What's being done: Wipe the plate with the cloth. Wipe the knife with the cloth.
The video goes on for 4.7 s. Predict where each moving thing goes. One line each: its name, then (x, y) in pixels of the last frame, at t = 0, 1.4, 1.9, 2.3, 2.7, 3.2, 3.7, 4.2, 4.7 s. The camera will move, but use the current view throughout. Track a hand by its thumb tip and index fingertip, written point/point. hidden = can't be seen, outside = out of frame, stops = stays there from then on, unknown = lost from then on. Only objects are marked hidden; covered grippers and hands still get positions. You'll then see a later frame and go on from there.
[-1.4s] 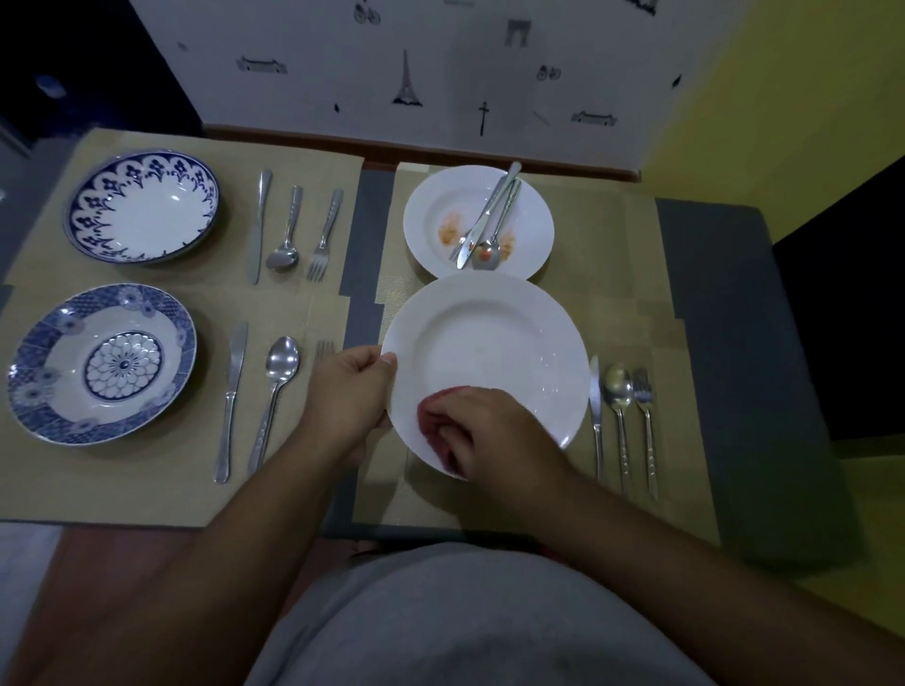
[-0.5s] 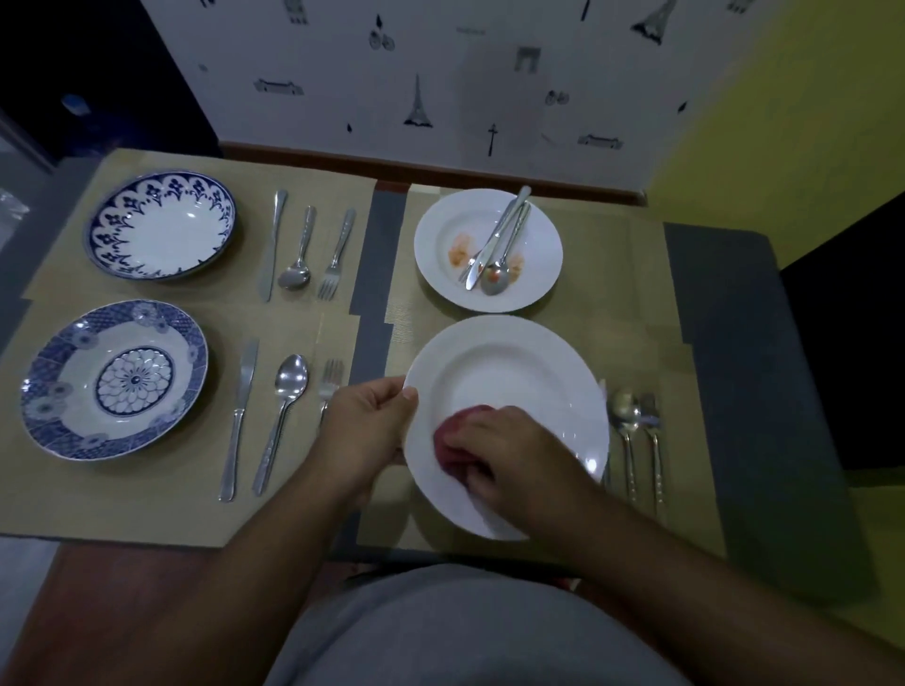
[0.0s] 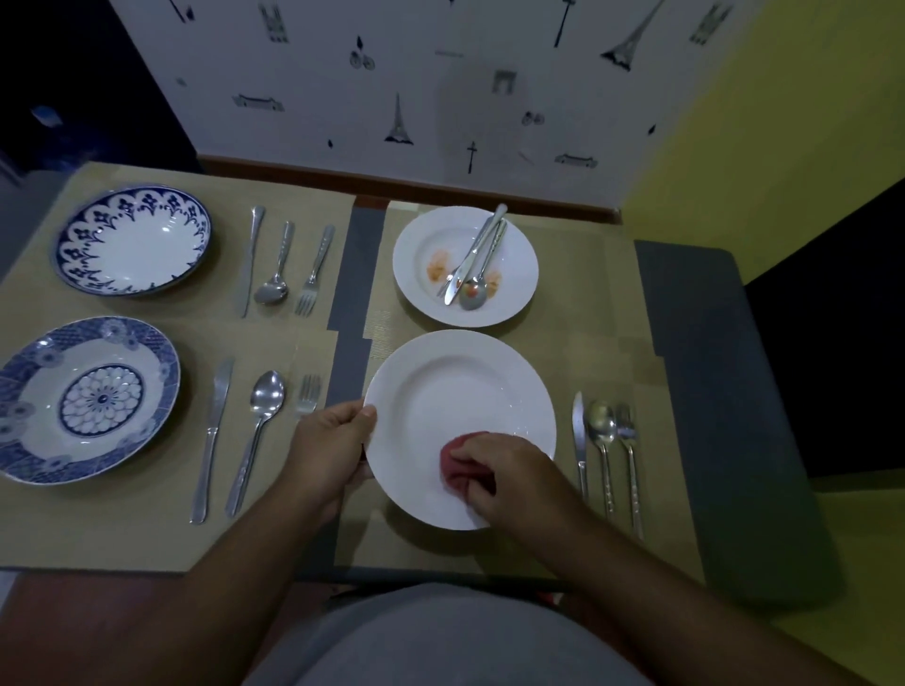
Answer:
red cloth: (458, 461) (455, 361) (478, 442) (445, 456) (500, 403) (532, 303) (507, 253) (508, 243) (482, 240)
left hand: (370, 408)/(388, 405) (365, 417)/(384, 398) (368, 416)/(378, 397) (373, 416)/(374, 394) (411, 369)/(409, 356) (463, 265)/(461, 265) (480, 241)/(476, 235) (470, 236)/(470, 234) (471, 230)/(469, 237)
right hand: (458, 482)/(444, 466) (473, 389)/(451, 367) (487, 452)/(470, 456) (451, 458)/(432, 443) (511, 406)/(484, 384) (533, 308)/(520, 283) (512, 255)/(505, 235) (513, 248)/(506, 220) (490, 252)/(471, 233)

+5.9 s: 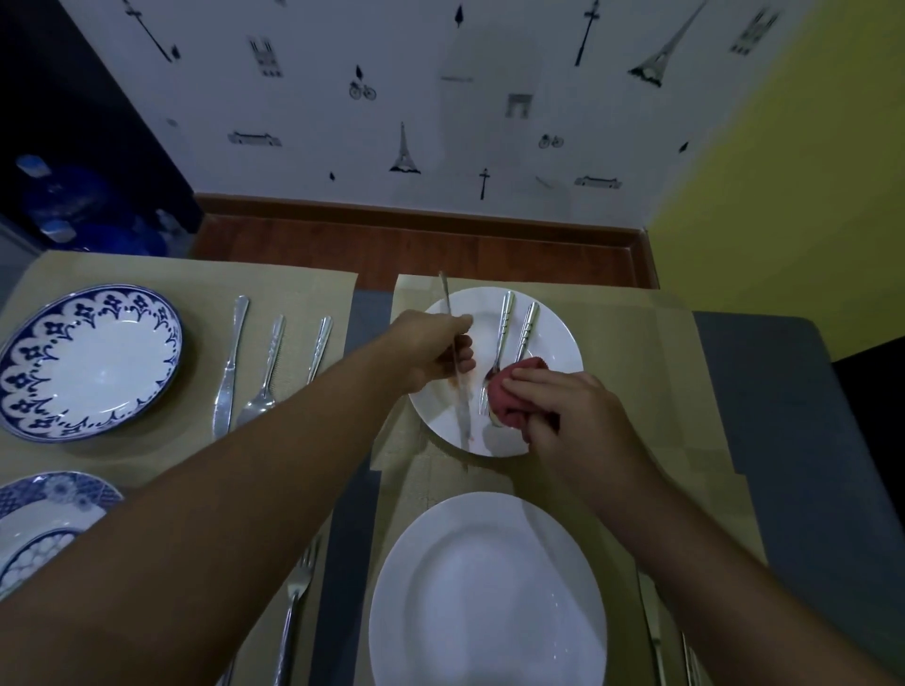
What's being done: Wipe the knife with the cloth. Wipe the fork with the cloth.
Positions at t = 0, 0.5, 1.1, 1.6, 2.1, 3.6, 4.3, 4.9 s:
red cloth: (511, 392) (484, 367) (469, 395) (468, 408) (468, 394) (694, 429) (678, 431) (607, 396)
silver table knife: (457, 361) (483, 369) (473, 359) (452, 373) (456, 376) (629, 412) (625, 388) (618, 386)
left hand: (471, 325)/(468, 336) (482, 342)/(481, 349) (472, 334)/(478, 341) (469, 332)/(463, 345) (467, 336)/(467, 346) (626, 387)/(619, 371) (634, 450)/(630, 397) (505, 343)/(489, 329)
right hand: (535, 415)/(504, 382) (505, 388)/(473, 370) (482, 418)/(465, 413) (508, 457)/(459, 424) (499, 428)/(465, 404) (712, 470)/(690, 439) (689, 470)/(667, 439) (619, 438)/(600, 406)

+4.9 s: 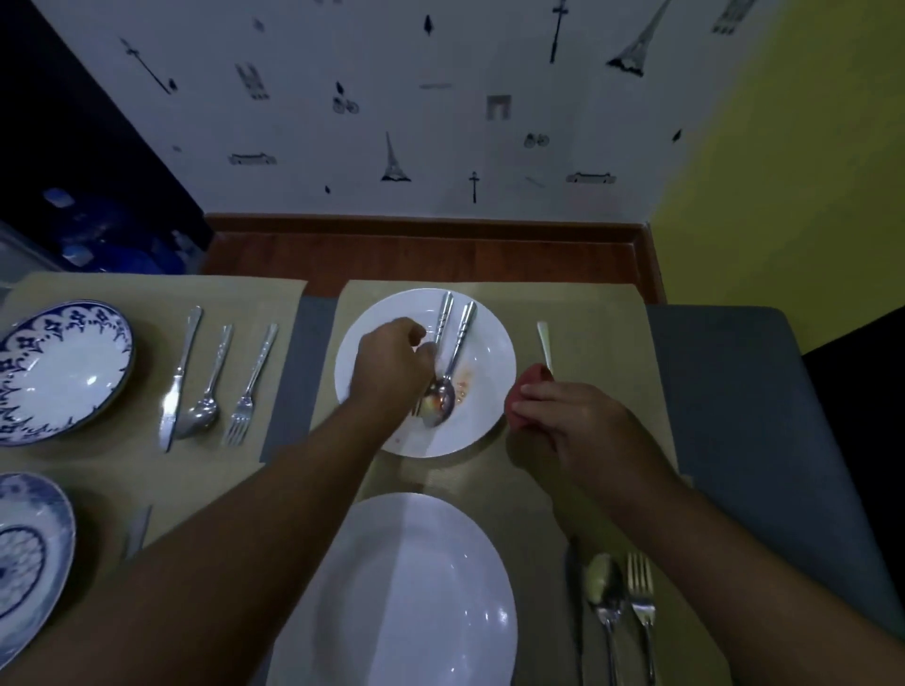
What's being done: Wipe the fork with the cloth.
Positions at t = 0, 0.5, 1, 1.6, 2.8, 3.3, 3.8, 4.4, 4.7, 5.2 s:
red cloth: (523, 393) (469, 376) (394, 353) (396, 421) (385, 403) (404, 419) (436, 419) (470, 426) (502, 429) (649, 456)
silver fork: (434, 347) (430, 352) (418, 348) (395, 343) (402, 368) (400, 360) (415, 379) (452, 404) (497, 383) (592, 398)
left hand: (429, 342)/(418, 330) (436, 333)/(431, 325) (410, 326)/(413, 330) (388, 319)/(390, 323) (401, 343)/(403, 349) (395, 336)/(400, 338) (409, 346)/(422, 338) (460, 363)/(471, 369) (499, 351)/(499, 356) (589, 367)/(597, 359)
right hand: (536, 437)/(514, 404) (487, 420)/(461, 386) (404, 376)/(386, 368) (410, 454)/(385, 441) (400, 421)/(380, 430) (418, 458)/(384, 441) (452, 444)/(427, 421) (484, 447)/(453, 435) (509, 459)/(484, 448) (673, 490)/(634, 458)

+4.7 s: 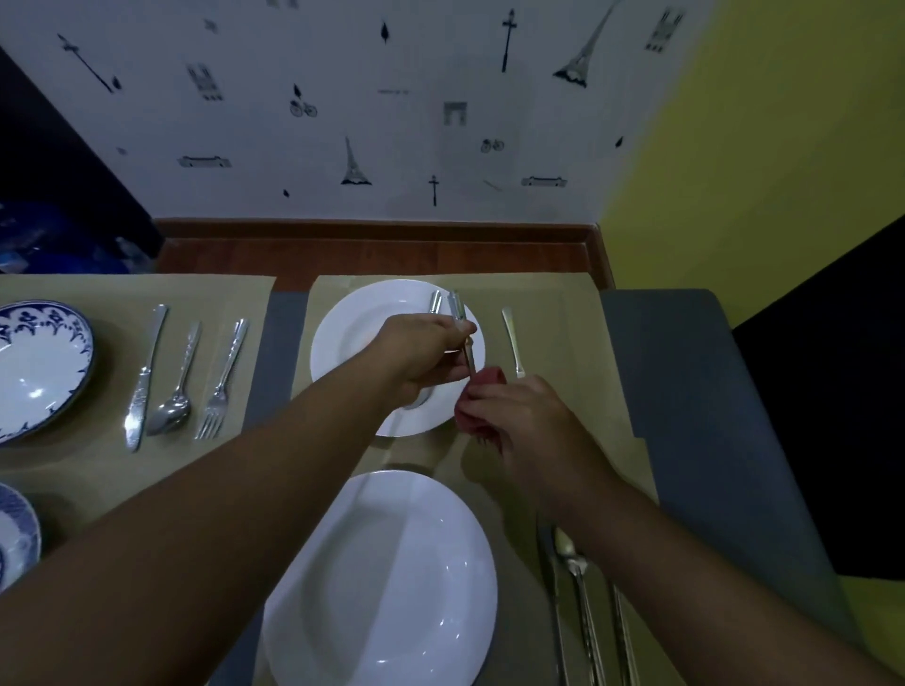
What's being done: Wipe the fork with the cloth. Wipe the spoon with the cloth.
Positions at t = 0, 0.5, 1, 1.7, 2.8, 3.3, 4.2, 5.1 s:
red cloth: (477, 399) (607, 417) (615, 411) (608, 407) (433, 346) (384, 365) (376, 374) (365, 347)
silver fork: (470, 361) (556, 373) (580, 369) (581, 381) stops
silver spoon: (434, 306) (434, 306) (434, 306) (434, 306) (410, 328) (379, 321) (369, 314) (375, 338)
left hand: (470, 330)/(470, 336) (552, 345)/(558, 337) (577, 349)/(575, 341) (563, 343)/(551, 336) (414, 305)/(413, 303) (380, 300)/(379, 305) (356, 284)/(366, 294) (370, 300)/(375, 308)
right hand: (484, 427)/(461, 417) (628, 446)/(594, 420) (633, 433)/(603, 407) (628, 429)/(595, 410) (449, 357)/(430, 359) (389, 381)/(372, 375) (399, 384)/(368, 375) (370, 359)/(352, 364)

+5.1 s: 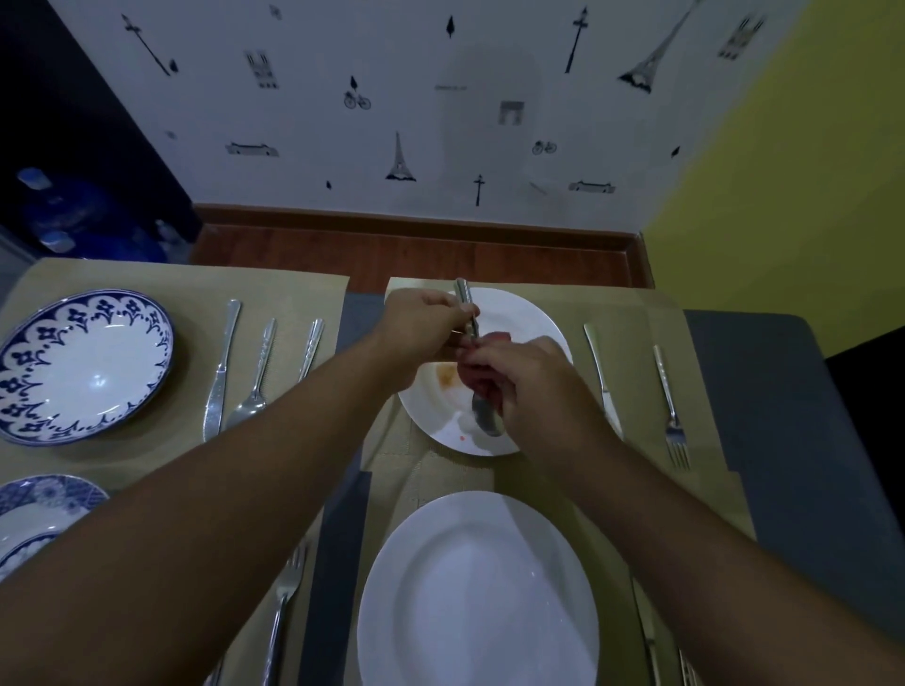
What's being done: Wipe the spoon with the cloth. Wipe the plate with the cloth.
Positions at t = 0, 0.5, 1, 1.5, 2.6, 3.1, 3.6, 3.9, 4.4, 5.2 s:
red cloth: (478, 365) (481, 364) (494, 405) (499, 371) (727, 464) (709, 446) (544, 384) (472, 376) (473, 394) (493, 564)
white plate: (485, 371) (485, 371) (485, 371) (485, 371) (485, 371) (485, 371) (485, 371) (485, 370) (493, 382) (563, 547)
silver spoon: (477, 354) (475, 345) (438, 349) (499, 353) (650, 405) (643, 413) stops
left hand: (469, 312)/(471, 320) (472, 300)/(475, 301) (423, 259)/(437, 288) (491, 295)/(490, 299) (645, 360)/(633, 336) (608, 315)/(627, 356) (379, 349)/(393, 363) (410, 368)/(419, 371) (409, 369)/(426, 366) (431, 523)/(470, 523)
right hand: (485, 379)/(461, 382) (486, 385)/(462, 370) (514, 436)/(477, 418) (509, 390)/(481, 379) (741, 493)/(719, 455) (724, 473)/(697, 445) (563, 403)/(545, 399) (487, 411)/(464, 384) (483, 427)/(457, 396) (493, 605)/(457, 547)

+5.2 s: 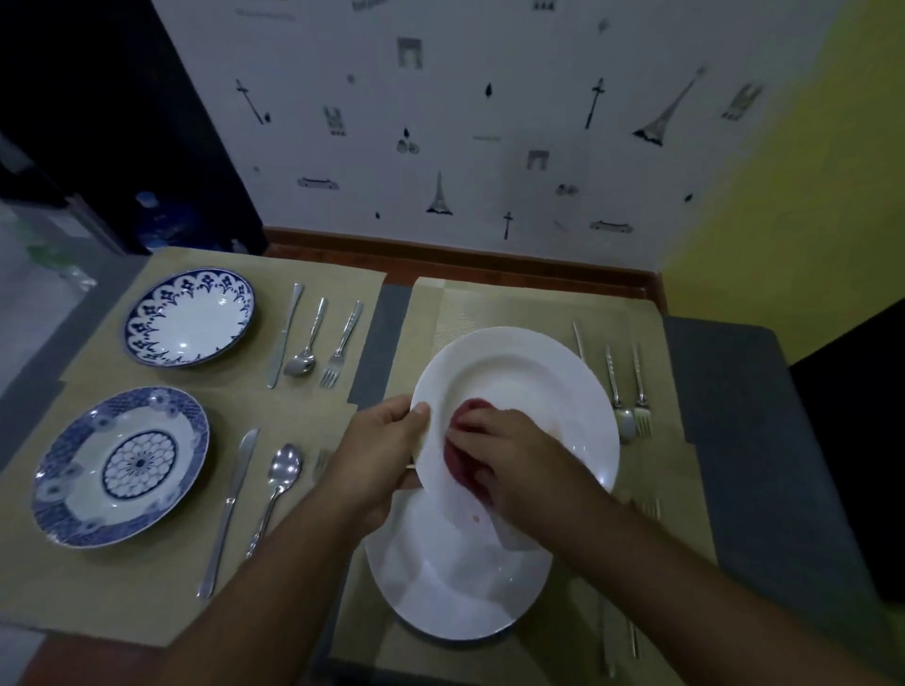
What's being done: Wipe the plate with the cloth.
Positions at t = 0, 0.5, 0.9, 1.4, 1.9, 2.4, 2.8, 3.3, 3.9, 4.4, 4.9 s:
red cloth: (465, 441) (420, 413) (411, 464) (394, 473) (385, 462) (438, 387) (429, 389) (435, 394) (471, 358) (482, 352) (481, 357)
white plate: (515, 431) (468, 453) (464, 436) (462, 434) (474, 437) (464, 439) (471, 443) (464, 445) (470, 351) (483, 343) (485, 343)
left hand: (425, 407)/(451, 409) (376, 414)/(399, 414) (381, 407)/(404, 410) (377, 403)/(393, 407) (377, 414)/(394, 416) (369, 413)/(391, 414) (377, 412)/(399, 414) (376, 415)/(398, 416) (402, 338)/(413, 339) (423, 338)/(430, 339) (390, 310)/(411, 336)
right hand: (462, 467)/(442, 429) (408, 440)/(401, 436) (414, 454)/(399, 437) (401, 496)/(384, 450) (391, 502)/(372, 469) (439, 408)/(423, 390) (424, 417)/(412, 397) (429, 416)/(417, 399) (498, 383)/(469, 383) (492, 359)/(479, 358) (484, 364)/(482, 364)

